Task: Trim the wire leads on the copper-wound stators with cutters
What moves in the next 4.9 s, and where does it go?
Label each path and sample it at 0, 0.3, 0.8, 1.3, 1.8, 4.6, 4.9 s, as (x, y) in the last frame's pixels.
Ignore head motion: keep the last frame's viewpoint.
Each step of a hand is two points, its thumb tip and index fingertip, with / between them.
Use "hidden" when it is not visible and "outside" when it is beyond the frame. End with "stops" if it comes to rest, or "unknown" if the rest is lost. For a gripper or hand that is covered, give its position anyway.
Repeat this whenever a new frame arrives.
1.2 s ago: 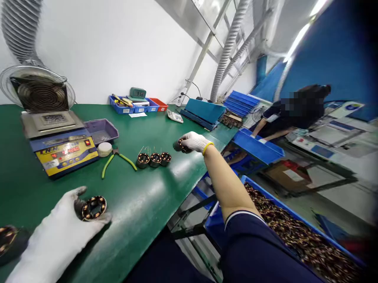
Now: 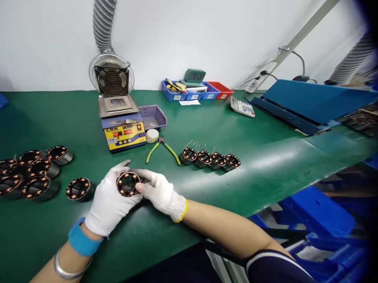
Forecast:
copper-wound stator: (128, 184) (134, 186) (145, 171) (144, 173) (148, 168) (87, 175) (102, 173)
left hand: (143, 188)/(128, 167) (138, 190)/(133, 166) (118, 184)/(105, 199) (119, 175)/(115, 180) (140, 184)/(130, 182) (108, 169)/(109, 166) (118, 174)/(106, 160)
right hand: (132, 188)/(127, 172) (131, 197)/(132, 169) (143, 183)/(143, 157) (142, 184)/(143, 158) (145, 177)/(149, 152) (82, 181)/(101, 174) (98, 166)/(108, 162)

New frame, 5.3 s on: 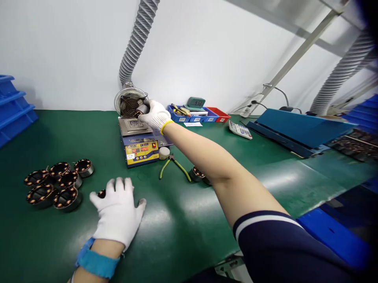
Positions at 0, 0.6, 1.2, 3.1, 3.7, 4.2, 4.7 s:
copper-wound stator: (144, 109) (136, 116) (137, 114) (255, 182) stops
copper-wound stator: (105, 195) hidden hidden (146, 195) (150, 194) (157, 184) (166, 176)
left hand: (137, 194)/(129, 179) (145, 202)/(142, 181) (145, 202)/(141, 180) (157, 201)/(146, 194) (155, 200)/(149, 178) (145, 187)/(137, 189) (152, 190)/(143, 202)
right hand: (140, 116)/(142, 104) (136, 118)/(136, 112) (135, 117)/(137, 110) (215, 183)/(211, 174) (150, 202)/(148, 178) (156, 193)/(156, 169) (163, 183)/(165, 162)

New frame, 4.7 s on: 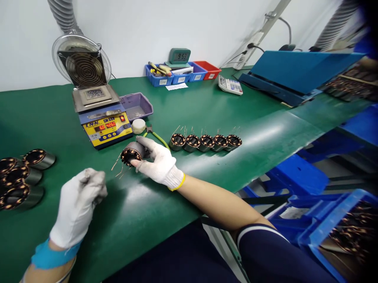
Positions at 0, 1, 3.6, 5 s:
copper-wound stator: (133, 154) (86, 69) (86, 68) (102, 86)
left hand: (111, 174)/(107, 187) (134, 192)/(134, 186) (72, 163)/(51, 160) (78, 164)/(64, 160)
right hand: (129, 163)/(133, 139) (93, 81)/(80, 59) (96, 76)/(87, 63) (99, 90)/(103, 79)

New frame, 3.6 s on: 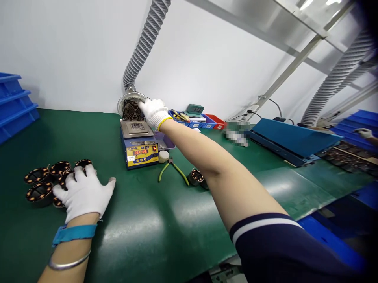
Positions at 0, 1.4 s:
copper-wound stator: (142, 109) (145, 120)
left hand: (111, 174)/(93, 168) (117, 176)/(103, 171)
right hand: (146, 115)/(143, 106) (142, 123)/(146, 116)

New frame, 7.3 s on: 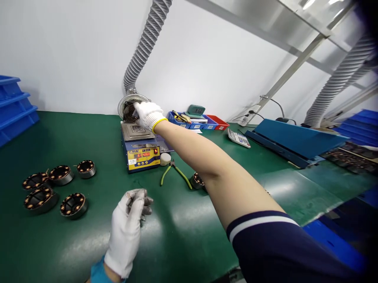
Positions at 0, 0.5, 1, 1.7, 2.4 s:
copper-wound stator: (136, 110) (134, 116) (134, 110) (120, 192) (138, 116)
copper-wound stator: (73, 206) (73, 206) (73, 206) (73, 206) (87, 196)
left hand: (143, 191)/(144, 194) (147, 194)/(149, 198) (141, 189)/(139, 188) (139, 192)/(128, 181) (123, 191)/(110, 181)

